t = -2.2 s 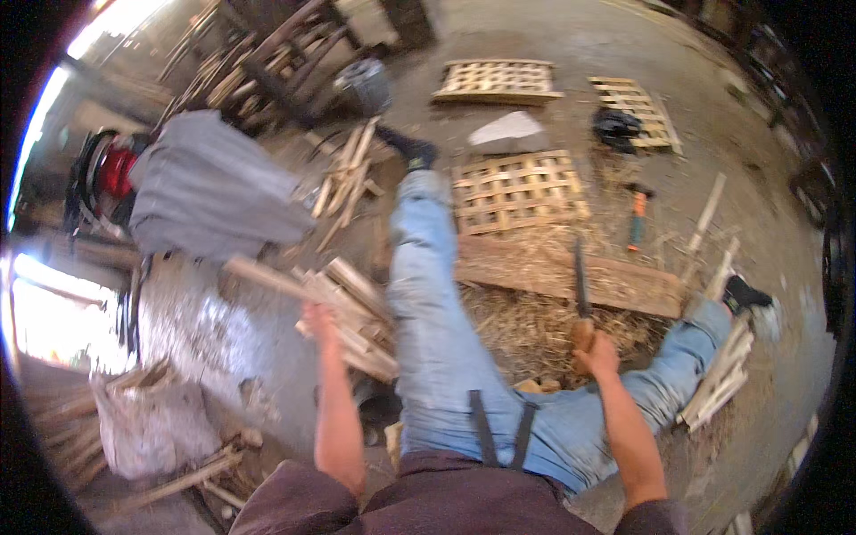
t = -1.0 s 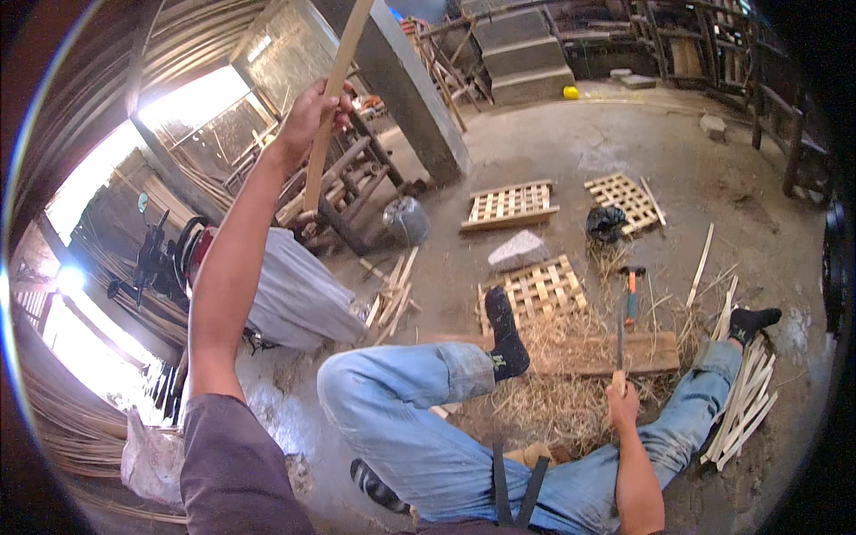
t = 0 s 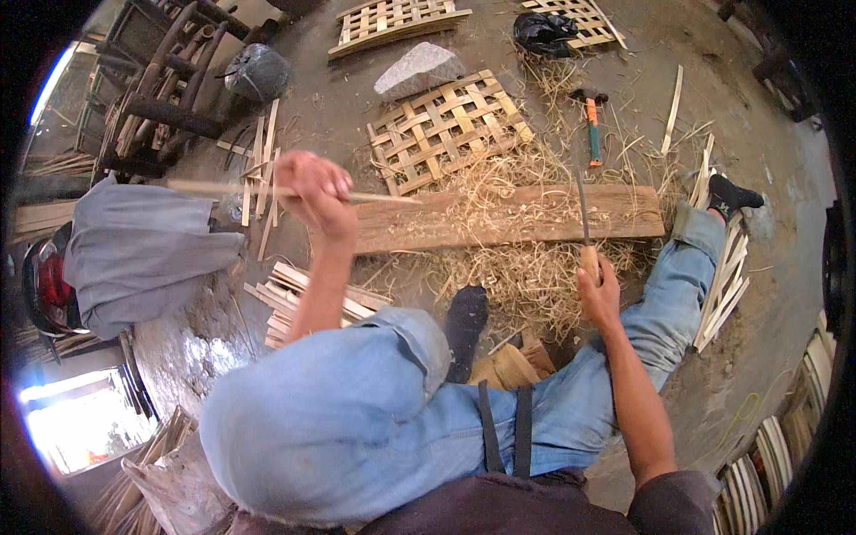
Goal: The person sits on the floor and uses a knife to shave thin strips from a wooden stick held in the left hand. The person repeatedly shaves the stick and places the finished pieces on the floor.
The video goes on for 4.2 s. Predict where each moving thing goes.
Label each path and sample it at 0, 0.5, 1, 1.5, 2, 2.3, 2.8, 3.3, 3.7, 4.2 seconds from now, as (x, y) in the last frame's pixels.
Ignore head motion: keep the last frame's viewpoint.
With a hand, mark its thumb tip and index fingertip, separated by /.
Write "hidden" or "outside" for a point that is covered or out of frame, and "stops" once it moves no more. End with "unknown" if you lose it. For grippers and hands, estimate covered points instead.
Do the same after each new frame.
flat pale wooden strip: (288, 193) (380, 239) (380, 224) (396, 214) (403, 212) (405, 215) (388, 224) (389, 213) (376, 217) (380, 218)
wooden-handled knife: (586, 234) (456, 270) (458, 260) (397, 268) (433, 246) (466, 252) (459, 263) (450, 265) (431, 240) (419, 254)
left hand: (294, 163)/(311, 161) (384, 225)/(373, 208) (281, 265)/(311, 264) (313, 259)/(330, 265) (319, 263)/(333, 266) (312, 266)/(326, 270) (252, 275)/(294, 266) (269, 248)/(303, 247) (264, 233)/(299, 236) (273, 237)/(311, 246)
right hand: (578, 271)/(588, 257) (479, 322)/(490, 292) (481, 305)/(491, 283) (429, 309)/(435, 293) (454, 288)/(467, 280) (472, 288)/(485, 285) (478, 294)/(493, 289) (476, 294)/(492, 286) (442, 301)/(454, 280) (445, 303)/(454, 294)

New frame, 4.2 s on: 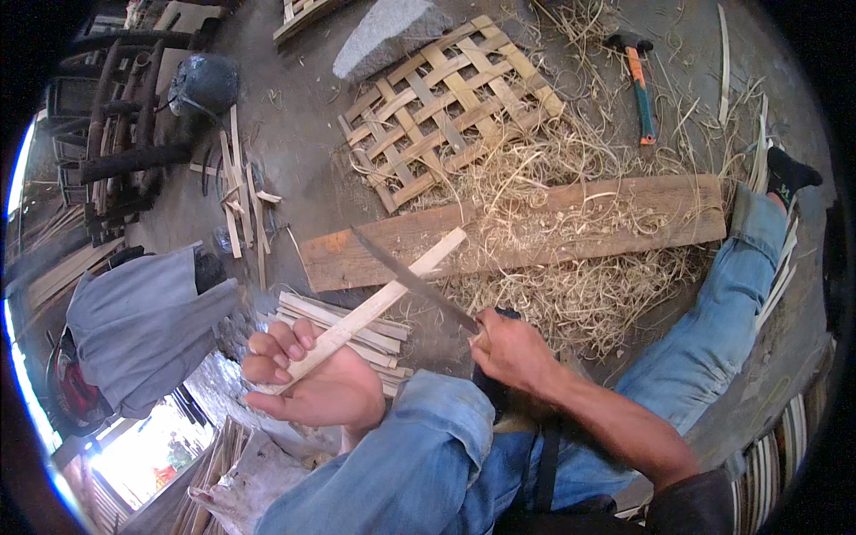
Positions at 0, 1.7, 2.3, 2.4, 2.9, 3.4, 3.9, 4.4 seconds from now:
flat pale wooden strip: (364, 313) (383, 315) (341, 306) (349, 306) (349, 314) (347, 309) (343, 308) (333, 299)
wooden-handled knife: (431, 294) (474, 287) (489, 255) (444, 280) (405, 322) (456, 280) (469, 275) (454, 287)
left hand: (239, 398)/(286, 384) (297, 465)/(320, 402) (228, 417)/(265, 382) (235, 407)/(275, 377) (243, 413)/(281, 383) (232, 398)/(274, 380) (218, 387)/(258, 371) (215, 377)/(251, 360)
right hand: (469, 357)/(479, 337) (500, 329)/(510, 318) (502, 325)/(516, 308) (479, 341)/(487, 322) (466, 353)/(476, 340) (489, 326)/(500, 310) (504, 321)/(515, 307) (498, 343)/(509, 327)

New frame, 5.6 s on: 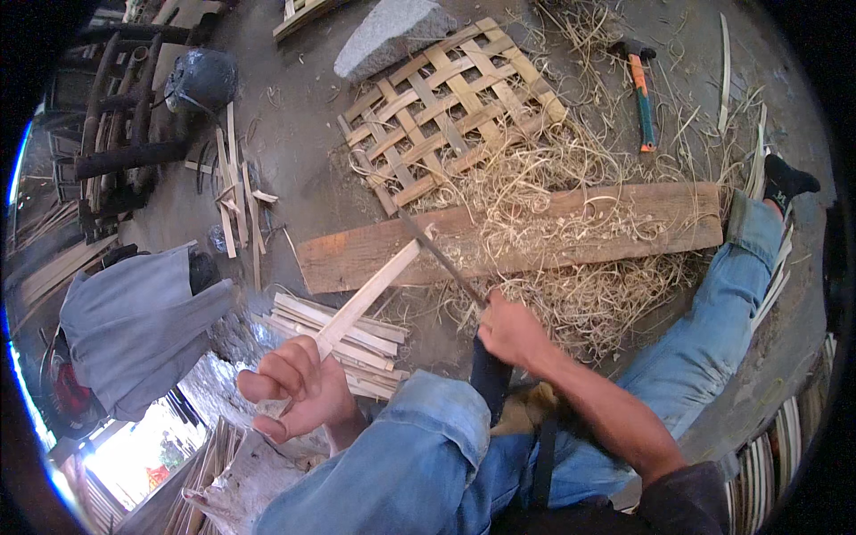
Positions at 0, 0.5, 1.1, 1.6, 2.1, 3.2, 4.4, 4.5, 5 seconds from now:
flat pale wooden strip: (350, 312) (350, 316) (352, 304) (337, 303) (328, 303) (345, 315) (350, 299) (340, 306) (341, 311)
wooden-handled knife: (457, 276) (460, 277) (489, 270) (484, 270) (469, 273) (430, 305) (374, 366) (419, 296) (466, 272)
left hand: (249, 434)/(277, 391) (244, 438)/(276, 384) (237, 394)/(275, 352) (226, 398)/(262, 354) (220, 388)/(250, 345) (253, 447)/(278, 376) (230, 415)/(261, 363) (233, 426)/(261, 370) (242, 427)/(271, 369)
right hand: (487, 324)/(495, 310) (485, 324)/(496, 311) (512, 319)/(524, 304) (513, 321)/(522, 308) (483, 324)/(497, 309) (454, 353)/(461, 328) (450, 418)/(464, 399) (446, 349)/(461, 336) (496, 316)/(504, 304)

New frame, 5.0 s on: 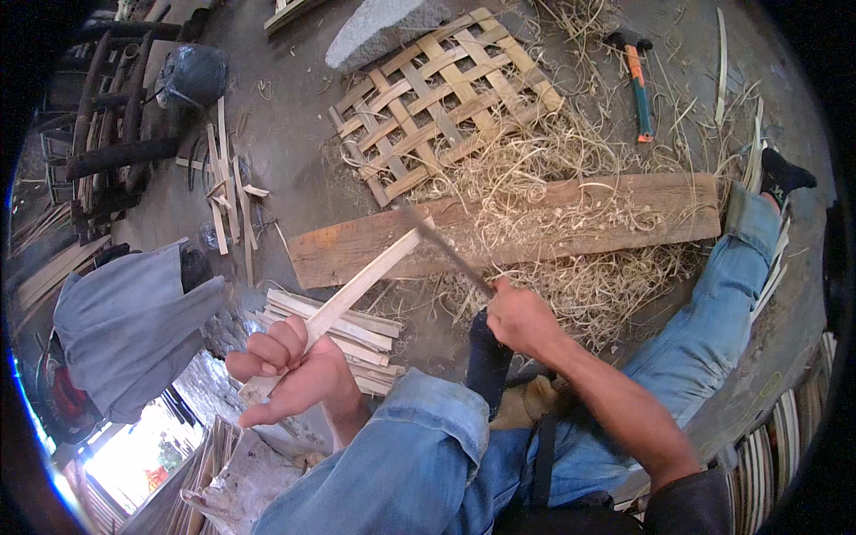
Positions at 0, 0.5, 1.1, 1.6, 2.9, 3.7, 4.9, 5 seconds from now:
flat pale wooden strip: (334, 306) (318, 306) (314, 297) (476, 306) (219, 462) (305, 335) (344, 331) (345, 330)
wooden-handled knife: (463, 265) (451, 263) (450, 267) (532, 180) (436, 122) (670, 191) (398, 318) (397, 315)
left hand: (234, 429)/(263, 367) (217, 412)/(242, 361) (206, 391)/(233, 350) (321, 365)/(339, 335) (97, 473)/(63, 354) (192, 384)/(206, 380) (243, 439)/(273, 409) (227, 437)/(261, 411)
right hand: (494, 310)/(502, 297) (476, 316)/(490, 302) (477, 317)/(489, 303) (474, 204)/(486, 192) (388, 305)/(409, 225) (660, 233)/(659, 233) (437, 376)/(446, 340) (435, 385)/(443, 348)

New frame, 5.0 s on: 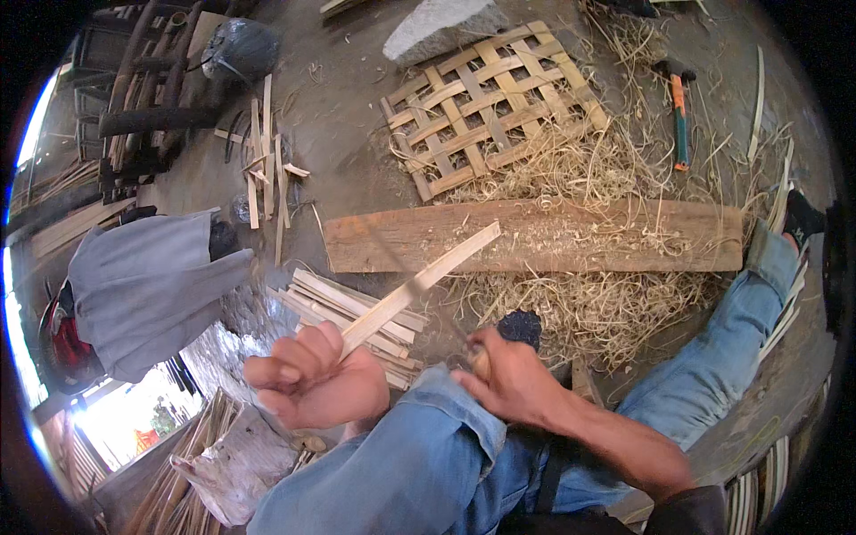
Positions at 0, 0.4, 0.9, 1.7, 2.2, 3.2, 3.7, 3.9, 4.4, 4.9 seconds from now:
flat pale wooden strip: (388, 306) (397, 298) (401, 293) (382, 291) (364, 273) (375, 283) (389, 271) (389, 270) (383, 271) (381, 268)
wooden-handled knife: (431, 302) (475, 274) (498, 266) (510, 278) (488, 268) (465, 277) (420, 297) (412, 320) (451, 282) (477, 269)
left hand: (251, 400)/(288, 378) (253, 382)/(294, 377) (258, 373)/(296, 379) (235, 358)/(258, 354) (258, 346)/(246, 345) (268, 356)/(264, 354) (246, 341)/(296, 339) (247, 342)/(292, 341) (246, 339)/(289, 340) (245, 336)/(281, 336)
right hand: (459, 375)/(471, 340) (498, 330)/(509, 309) (522, 321)/(532, 314) (525, 345)/(538, 327) (527, 348)/(539, 317) (485, 332)/(494, 308) (468, 352)/(473, 329) (474, 367)/(477, 342) (497, 333)/(505, 314) (515, 320)/(525, 306)

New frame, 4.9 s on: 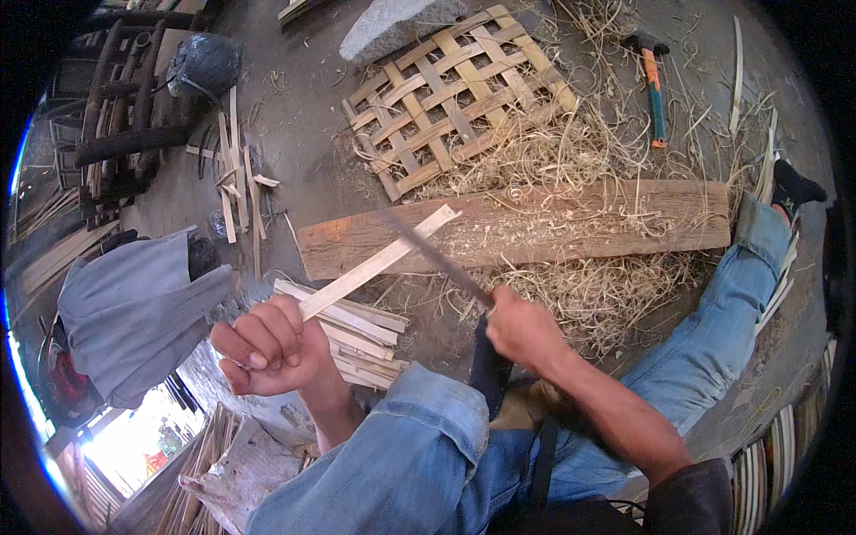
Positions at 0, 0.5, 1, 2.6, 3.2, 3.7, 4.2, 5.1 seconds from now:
wooden-handled knife: (452, 270) (490, 259) (386, 360) (441, 276) (459, 262) (465, 261) (365, 327) (446, 266)
left hand: (217, 367)/(252, 362) (207, 354)/(235, 329) (225, 342)/(219, 329) (229, 370)/(235, 355) unknown
right hand: (495, 319)/(504, 303) (516, 314)/(528, 297) (469, 430)/(479, 393) (468, 325)/(480, 308) (497, 312)/(506, 301) (500, 314)/(511, 300) (413, 380)/(422, 358) (482, 314)/(492, 298)

